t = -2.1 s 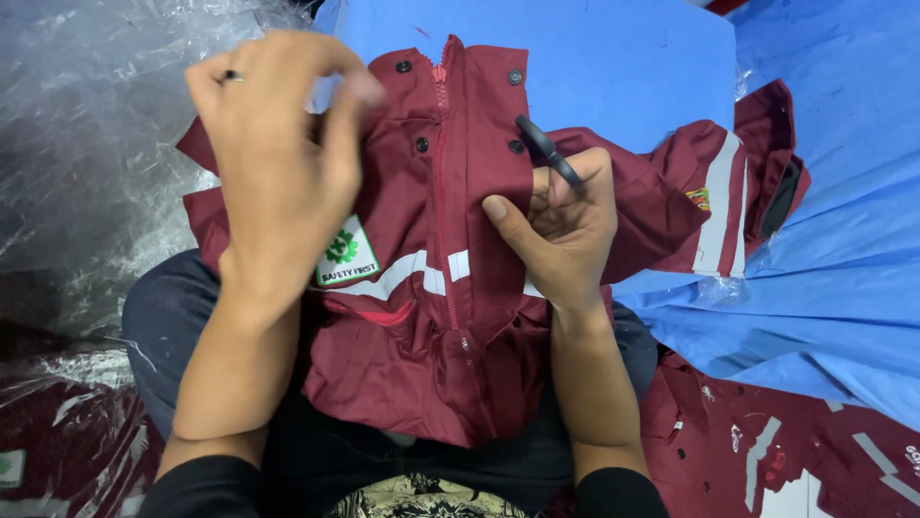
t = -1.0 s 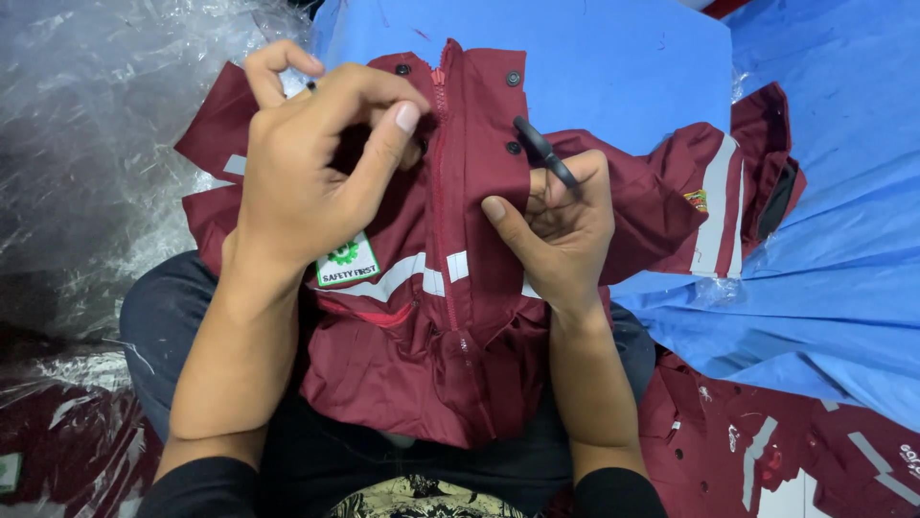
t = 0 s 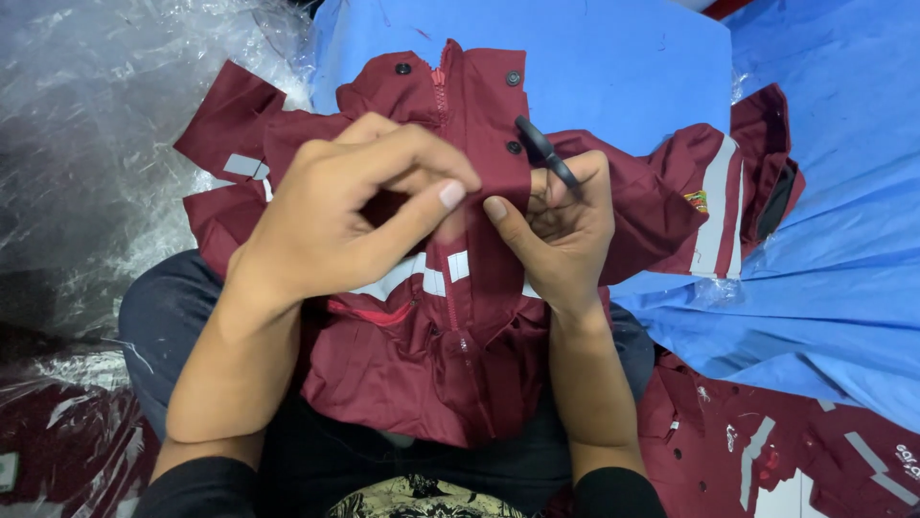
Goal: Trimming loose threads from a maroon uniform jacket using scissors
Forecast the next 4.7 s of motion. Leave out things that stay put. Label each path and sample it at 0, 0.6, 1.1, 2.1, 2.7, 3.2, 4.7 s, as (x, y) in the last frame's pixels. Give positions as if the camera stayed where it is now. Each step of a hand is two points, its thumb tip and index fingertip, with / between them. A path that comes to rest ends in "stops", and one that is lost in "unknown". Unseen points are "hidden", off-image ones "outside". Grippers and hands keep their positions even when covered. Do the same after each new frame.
maroon uniform jacket: (479, 260) (485, 259) (484, 241) (489, 244) (490, 244) (487, 243) (496, 244)
left hand: (455, 184)/(470, 192) (473, 210)/(413, 235) (462, 165)/(406, 199) (463, 223)/(448, 222) (462, 214)/(451, 228) (442, 207)/(421, 233) (481, 294)/(457, 259)

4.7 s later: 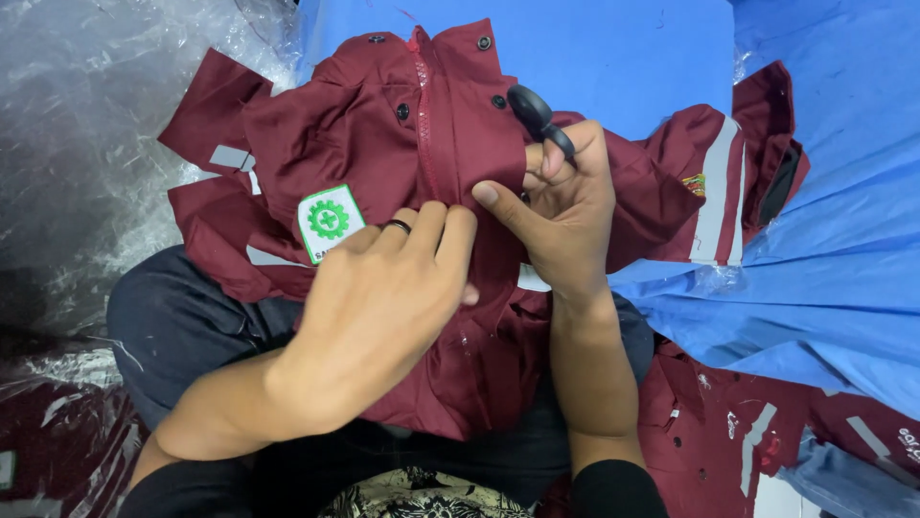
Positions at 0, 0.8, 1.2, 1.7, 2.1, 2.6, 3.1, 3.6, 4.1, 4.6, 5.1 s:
maroon uniform jacket: (484, 235) (478, 232) (479, 234) (476, 232) (478, 210) (476, 214) (482, 219) stops
black-handled scissors: (535, 117) (531, 114) (530, 130) (530, 178) (558, 113) (617, 137) (475, 318) (460, 330) (444, 324) stops
left hand: (472, 286)/(444, 251) (444, 255)/(412, 269) (447, 249)/(442, 257) (447, 237)/(414, 253) (458, 186)/(441, 211) (453, 205)/(431, 219) (437, 226)/(425, 233) (433, 224)/(404, 236) stops
right hand: (479, 189)/(551, 175) (479, 187)/(547, 172) (554, 147)/(517, 177) (495, 261)/(552, 243) (508, 174)/(566, 183) (586, 175)/(551, 174) (488, 362)/(466, 386) (471, 370)/(451, 400) (457, 369)/(425, 400) (455, 365)/(423, 394) (453, 366)/(420, 394)

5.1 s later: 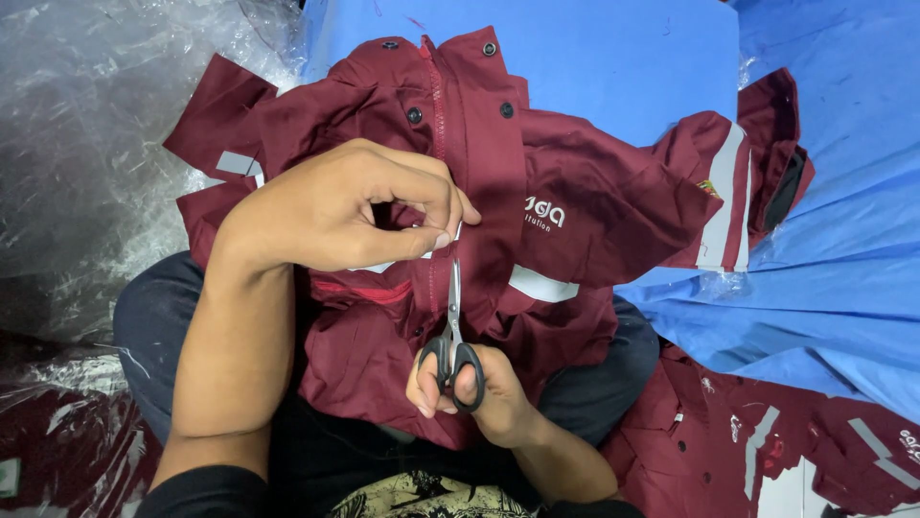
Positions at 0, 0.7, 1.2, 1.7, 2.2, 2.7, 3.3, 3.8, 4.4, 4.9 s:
maroon uniform jacket: (484, 232) (485, 233) (484, 232) (485, 233) (483, 232) (485, 233) (470, 238) (470, 239) (496, 235) (506, 219)
black-handled scissors: (453, 329) (453, 328) (450, 329) (451, 331) (450, 321) (457, 327) (648, 291) (629, 223) (568, 145) (595, 144)
left hand: (442, 237)/(410, 248) (442, 237)/(410, 248) (438, 236)/(410, 248) (442, 238)/(409, 250) (440, 237)/(408, 248) (449, 232)/(427, 250) (308, 57)/(316, 5) (393, 197)/(382, 210) (481, 269)/(440, 251) (488, 260)/(440, 273)
right hand: (463, 377)/(429, 403) (462, 375)/(427, 404) (462, 375)/(427, 407) (461, 377)/(425, 406) (464, 362)/(426, 397) (462, 378)/(433, 402) (633, 322)/(570, 305) (533, 286)/(570, 265) (510, 194)/(569, 210) (541, 205)/(590, 209)

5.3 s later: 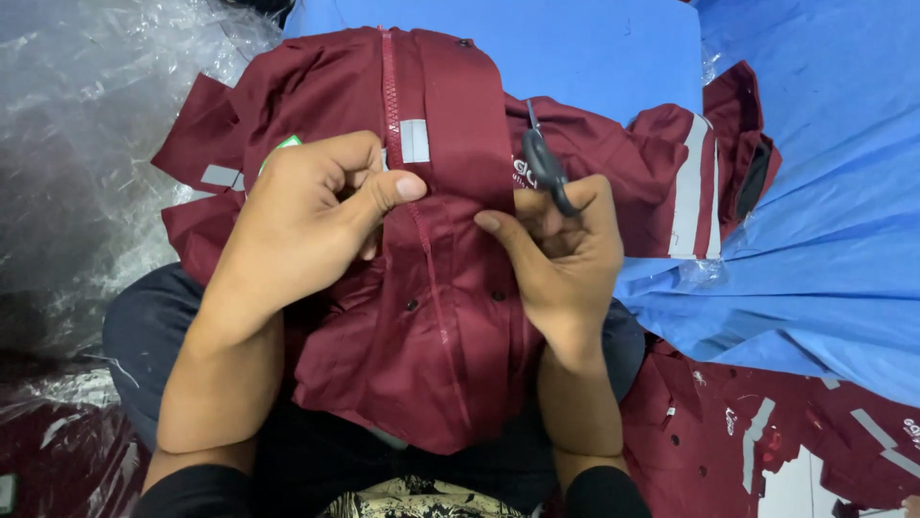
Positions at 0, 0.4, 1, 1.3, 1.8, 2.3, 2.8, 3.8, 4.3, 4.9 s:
maroon uniform jacket: (457, 180) (459, 178) (472, 187) (468, 179) (468, 181) (468, 183) (474, 171) (472, 162) (465, 159) (436, 150)
black-handled scissors: (543, 158) (544, 159) (531, 143) (525, 137) (523, 140) (523, 141) (567, 154) (566, 195) (557, 190) (490, 234)
left hand: (425, 177)/(359, 218) (428, 164)/(340, 207) (439, 175)/(360, 224) (437, 150)/(377, 198) (446, 245)/(428, 231) (431, 315)/(398, 321) (436, 218)/(376, 251) (437, 189)/(388, 215) (423, 163)/(376, 200) (371, 97)/(351, 150)
right hand: (488, 219)/(550, 226) (498, 217)/(544, 214) (474, 221)/(542, 208) (472, 212)/(536, 209) (470, 217)/(537, 209) (471, 219)/(536, 210) (525, 209)/(567, 211) (527, 240)/(569, 277) (497, 245)/(545, 280) (434, 302)/(497, 293)

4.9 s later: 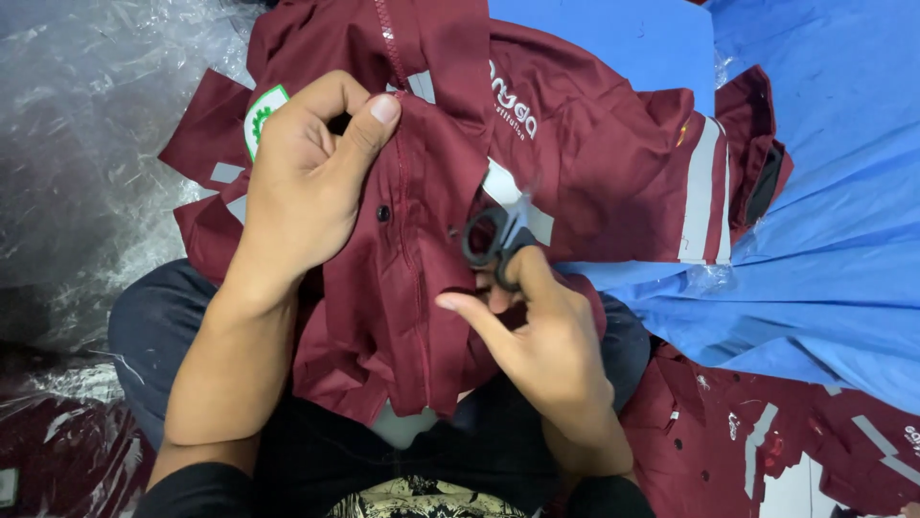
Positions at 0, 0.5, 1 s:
black-handled scissors: (503, 237) (541, 179) (579, 181)
left hand: (390, 98)/(368, 151) (367, 84)/(332, 109) (480, 284)/(410, 297)
right hand: (446, 305)/(509, 296) (495, 227)/(559, 261) (530, 218)/(573, 268)

